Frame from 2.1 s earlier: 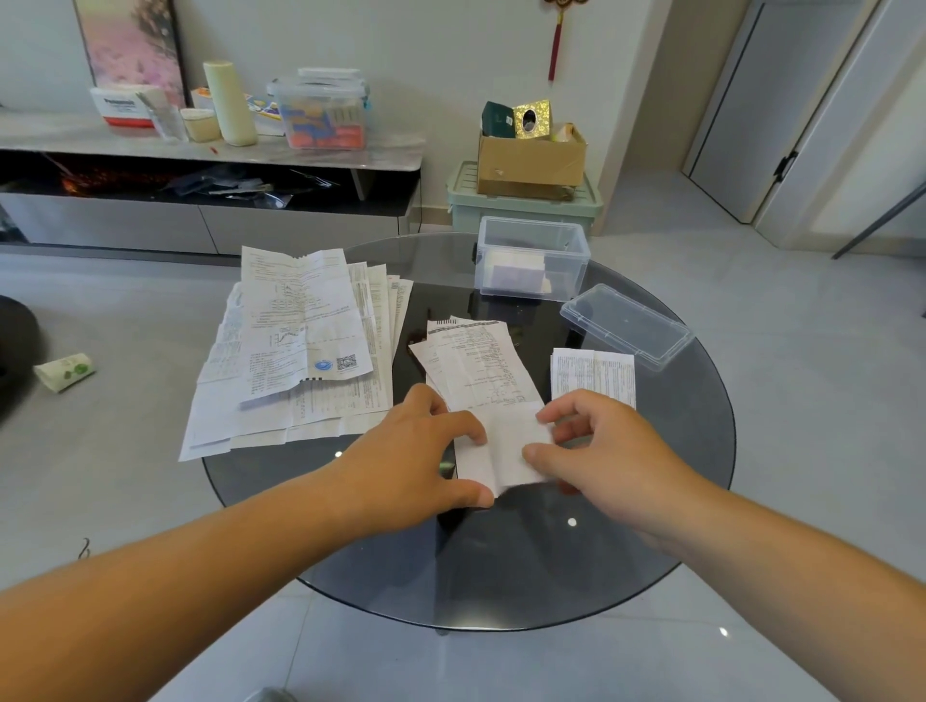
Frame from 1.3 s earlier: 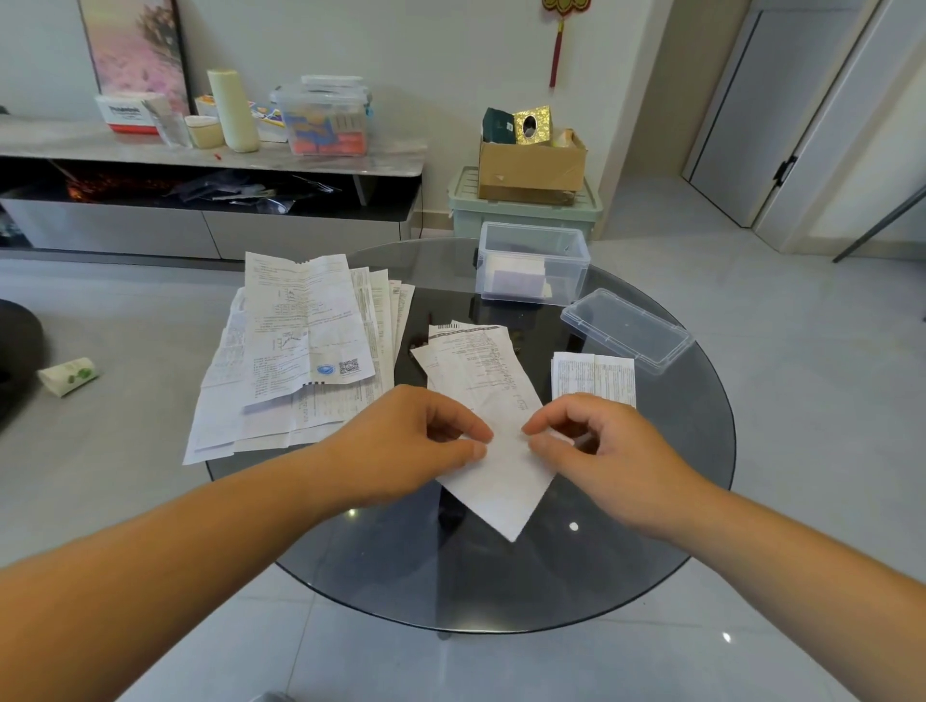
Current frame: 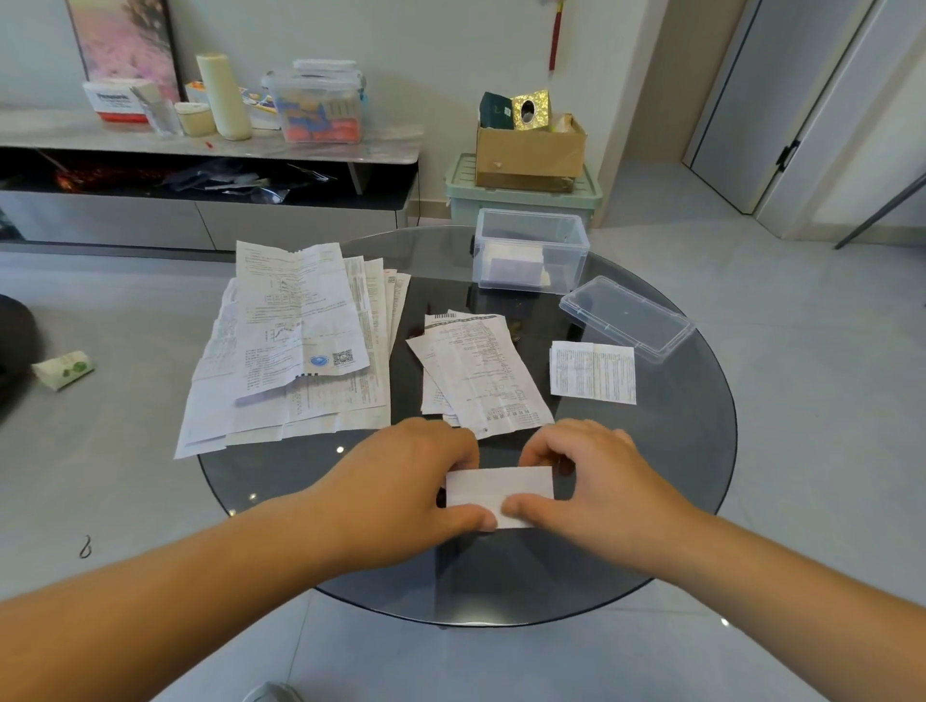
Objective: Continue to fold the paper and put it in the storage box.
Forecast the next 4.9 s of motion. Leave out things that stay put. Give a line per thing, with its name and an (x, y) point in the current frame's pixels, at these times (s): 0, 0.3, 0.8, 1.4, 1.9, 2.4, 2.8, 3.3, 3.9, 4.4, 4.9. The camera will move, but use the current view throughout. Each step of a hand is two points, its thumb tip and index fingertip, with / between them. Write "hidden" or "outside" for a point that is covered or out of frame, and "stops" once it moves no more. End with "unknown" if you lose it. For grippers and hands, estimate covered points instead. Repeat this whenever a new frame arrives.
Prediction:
white folded receipt: (499, 495) (500, 497) (499, 498) (503, 493) (578, 394) (591, 374) (591, 371) (601, 373) stops
long white printed receipt: (482, 376) (482, 376) (482, 376) (482, 376) (482, 376) (482, 376) (482, 376) (482, 376) (491, 394) (468, 482) (457, 444)
left hand: (505, 519)/(474, 480) (501, 523)/(477, 474) (483, 529)/(480, 474) (498, 526)/(490, 462) (562, 371)/(558, 369) (572, 366)/(562, 337) (554, 360)/(529, 339) (506, 442)/(499, 369) (480, 432)/(488, 411) (475, 560)/(472, 525) (460, 466)/(429, 407)
right hand: (500, 501)/(522, 475) (494, 519)/(516, 463) (517, 523)/(522, 463) (502, 510)/(514, 477) (594, 384)/(597, 386) (609, 359)/(607, 356) (612, 347)/(616, 342) (526, 434)/(520, 405) (507, 437)/(493, 404) (498, 518)/(482, 516) (486, 446)/(506, 389)

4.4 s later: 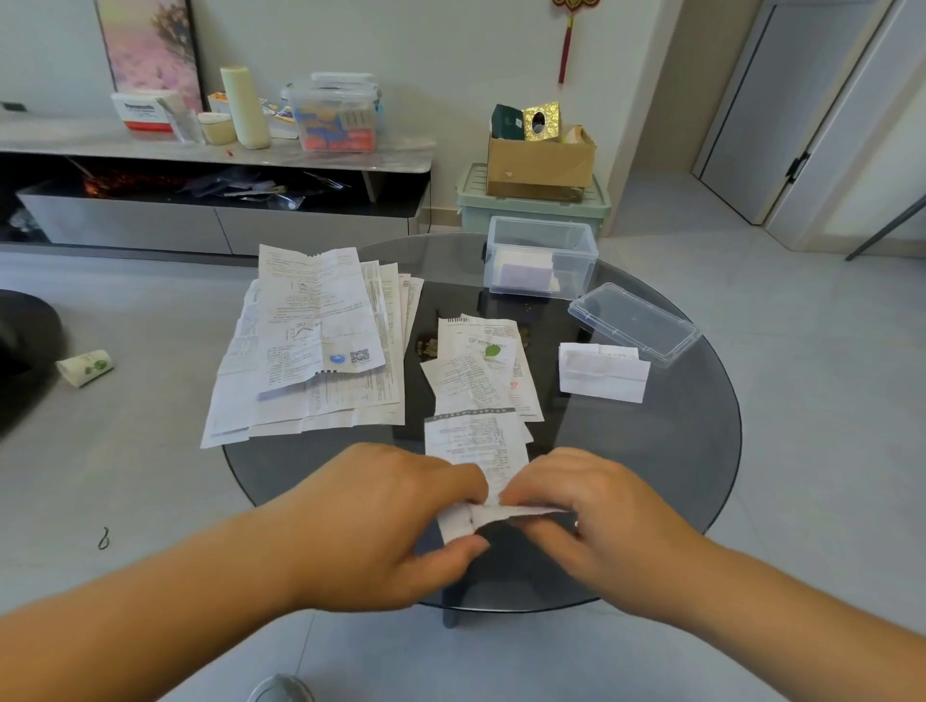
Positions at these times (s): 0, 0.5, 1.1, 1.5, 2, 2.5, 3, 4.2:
long white printed receipt: (482, 466) (471, 435) (472, 444) (469, 444) (474, 451) (480, 452) (495, 455) (492, 462)
left hand: (486, 544)/(483, 513) (471, 460)/(442, 403) (456, 478)/(464, 417) (463, 482)/(466, 414) (487, 513)/(482, 429) (477, 415)/(475, 404) (470, 481)/(460, 468) (494, 479)/(439, 449)
right hand: (508, 508)/(491, 506) (496, 441)/(515, 387) (491, 458)/(509, 389) (503, 439)/(516, 414) (517, 438)/(503, 439) (522, 423)/(505, 419) (520, 475)/(519, 474) (492, 476)/(537, 457)

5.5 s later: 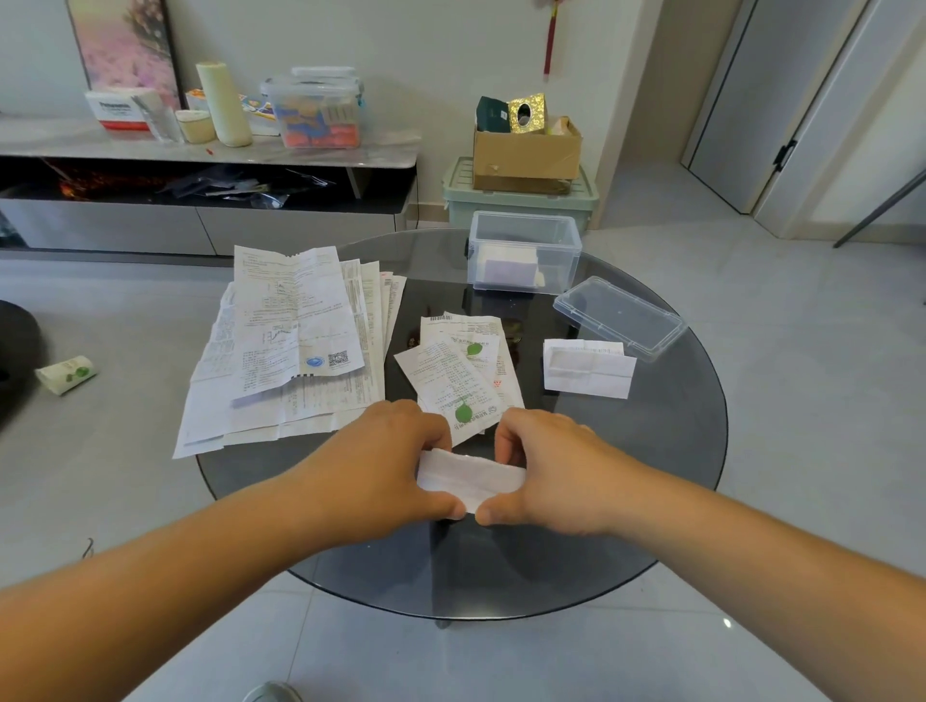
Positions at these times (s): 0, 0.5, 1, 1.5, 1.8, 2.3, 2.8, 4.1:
long white printed receipt: (472, 481) (584, 398) (596, 371) (595, 374) (603, 375) (601, 379) (595, 378) (589, 418)
left hand: (474, 505)/(448, 468) (562, 394)/(549, 389) (571, 367)/(557, 340) (580, 378)/(564, 351) (589, 382)/(564, 334) (580, 381)/(551, 336) (570, 377)/(552, 349) (474, 391)/(461, 349)
right hand: (467, 512)/(497, 462) (580, 422)/(582, 383) (604, 374)/(619, 356) (612, 379)/(624, 363) (605, 368)/(626, 343) (594, 373)/(625, 343) (595, 379)/(608, 361) (528, 408)/(524, 402)

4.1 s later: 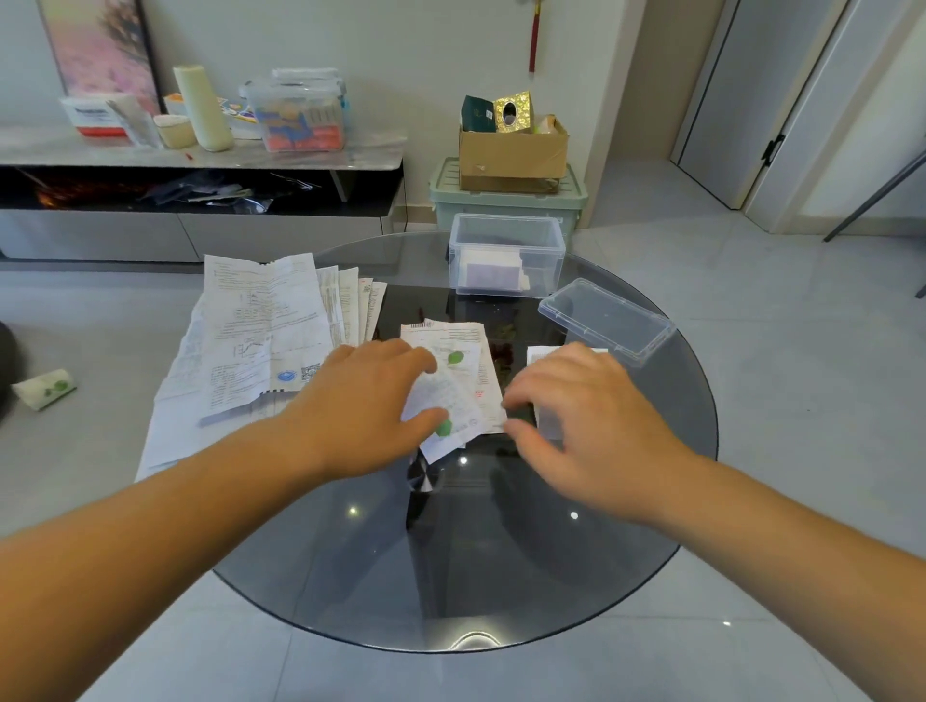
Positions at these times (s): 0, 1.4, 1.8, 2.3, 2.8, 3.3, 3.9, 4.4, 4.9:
small receipt with green leaf logo: (447, 410) (433, 453) (449, 524) (458, 565) (475, 494) (476, 482) (478, 484) (477, 484) (474, 501)
left hand: (452, 403)/(440, 359) (413, 514)/(405, 467) (445, 584)/(451, 497) (438, 682)/(440, 583) (442, 507)/(423, 521) (458, 515)/(470, 459) (460, 518)/(464, 462) (466, 519)/(464, 458) (453, 501)/(459, 474)
right hand: (507, 422)/(504, 414) (458, 575)/(434, 508) (454, 701)/(436, 566) (449, 632)/(441, 562) (454, 534)/(469, 438) (459, 489)/(497, 400) (492, 499)/(506, 454) (484, 489)/(488, 462) (491, 476)/(472, 485)

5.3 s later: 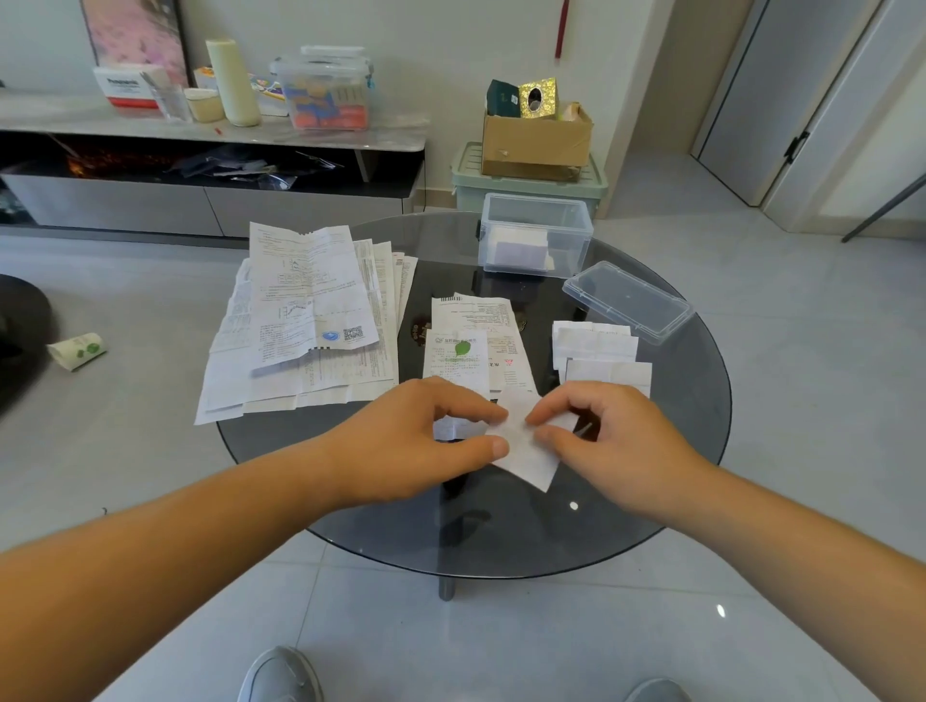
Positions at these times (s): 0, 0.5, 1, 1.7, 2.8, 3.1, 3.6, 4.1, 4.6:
small receipt with green leaf logo: (530, 439) (613, 397) (533, 448) (511, 461) (501, 452) (509, 460) (600, 397) stops
left hand: (505, 440)/(510, 411) (591, 424)/(591, 380) (515, 489)/(515, 437) (491, 451)/(489, 452) (478, 464)/(459, 435) (498, 476)/(480, 445) (554, 427)/(548, 408) (587, 419)/(573, 401) (576, 418)/(551, 398)
right hand: (534, 427)/(526, 426) (627, 375)/(621, 370) (530, 488)/(529, 444) (489, 501)/(498, 460) (510, 463)/(520, 429) (497, 475)/(525, 445) (607, 399)/(611, 403) (619, 392)/(639, 369) (612, 388)/(612, 387)

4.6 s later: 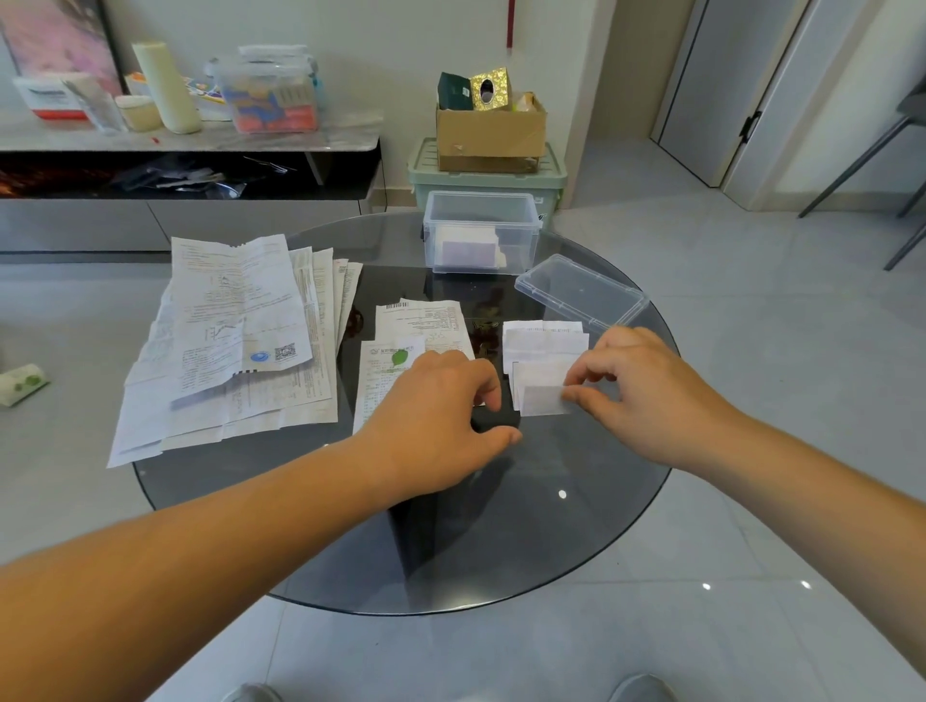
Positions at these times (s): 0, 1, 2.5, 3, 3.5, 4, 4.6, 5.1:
small receipt with green leaf logo: (550, 400) (558, 412) (566, 416) stops
small receipt with green leaf logo: (383, 376) (383, 376) (366, 454) (374, 445) (377, 445) (377, 432) (364, 453) (356, 509)
left hand: (523, 428)/(497, 407) (469, 421)/(444, 384) (403, 492)/(407, 429) (377, 473)/(406, 415) (387, 466)/(409, 425) (409, 444)/(397, 374) (412, 466)/(405, 418) (399, 549)/(415, 484)
right hand: (563, 391)/(564, 390) (535, 407)/(545, 373) (420, 447)/(421, 458) (425, 418)/(429, 437) (419, 419)/(422, 426) (418, 431)/(427, 377) (425, 469)/(418, 463) (422, 542)/(436, 523)

